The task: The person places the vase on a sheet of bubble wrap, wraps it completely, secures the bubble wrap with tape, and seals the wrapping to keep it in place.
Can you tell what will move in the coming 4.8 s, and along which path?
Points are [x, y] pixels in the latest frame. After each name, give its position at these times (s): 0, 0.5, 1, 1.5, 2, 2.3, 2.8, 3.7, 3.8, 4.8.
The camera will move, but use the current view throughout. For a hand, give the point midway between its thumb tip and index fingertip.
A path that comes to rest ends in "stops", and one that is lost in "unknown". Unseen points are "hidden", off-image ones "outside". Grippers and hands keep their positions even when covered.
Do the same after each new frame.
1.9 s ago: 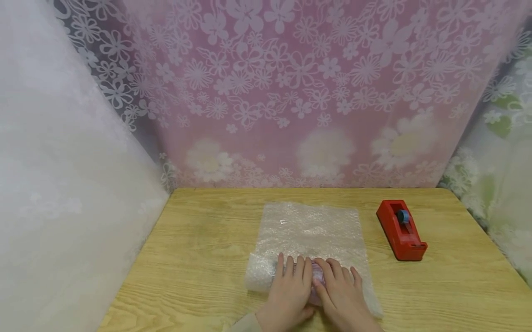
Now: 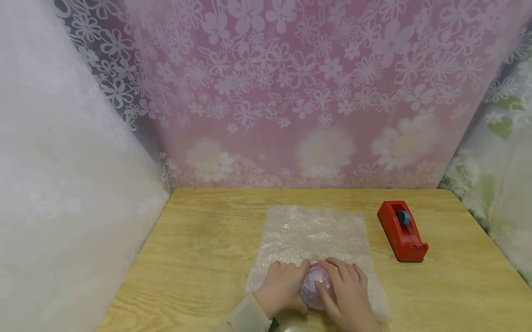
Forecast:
left hand: [312, 292] [312, 291] [312, 289] [312, 286] [311, 286] [308, 285] [307, 285] [316, 279] [315, 279] [316, 287]
right hand: [321, 271] [320, 295] [322, 285] [323, 285] [323, 285] [323, 286] [323, 286] [322, 282] stops

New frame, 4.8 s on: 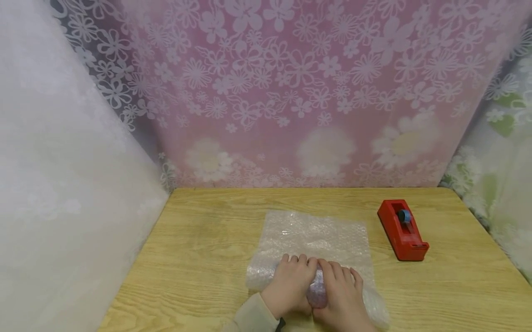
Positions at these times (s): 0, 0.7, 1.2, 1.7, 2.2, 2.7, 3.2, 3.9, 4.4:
left hand: [316, 286] [319, 270] [319, 262] [318, 267] [316, 271] [316, 284] [318, 289] stops

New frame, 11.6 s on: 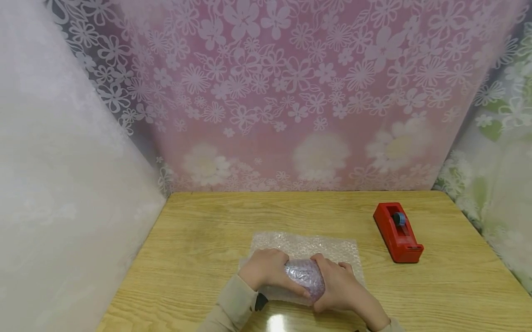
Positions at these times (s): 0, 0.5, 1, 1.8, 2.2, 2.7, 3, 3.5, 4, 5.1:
left hand: [301, 283] [300, 281] [306, 275] [305, 284] [306, 285] [307, 283] [307, 283] [306, 281] [309, 280] [308, 273]

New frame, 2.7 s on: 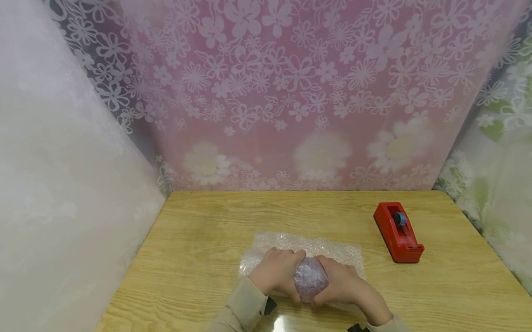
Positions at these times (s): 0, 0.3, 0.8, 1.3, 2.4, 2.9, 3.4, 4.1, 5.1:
left hand: [307, 283] [307, 283] [307, 281] [309, 280] [308, 273] [311, 274] [311, 277] [314, 276] [317, 272]
right hand: [316, 281] [320, 280] [319, 278] [317, 277] [318, 276] [317, 276] [317, 276] [318, 277] [315, 270]

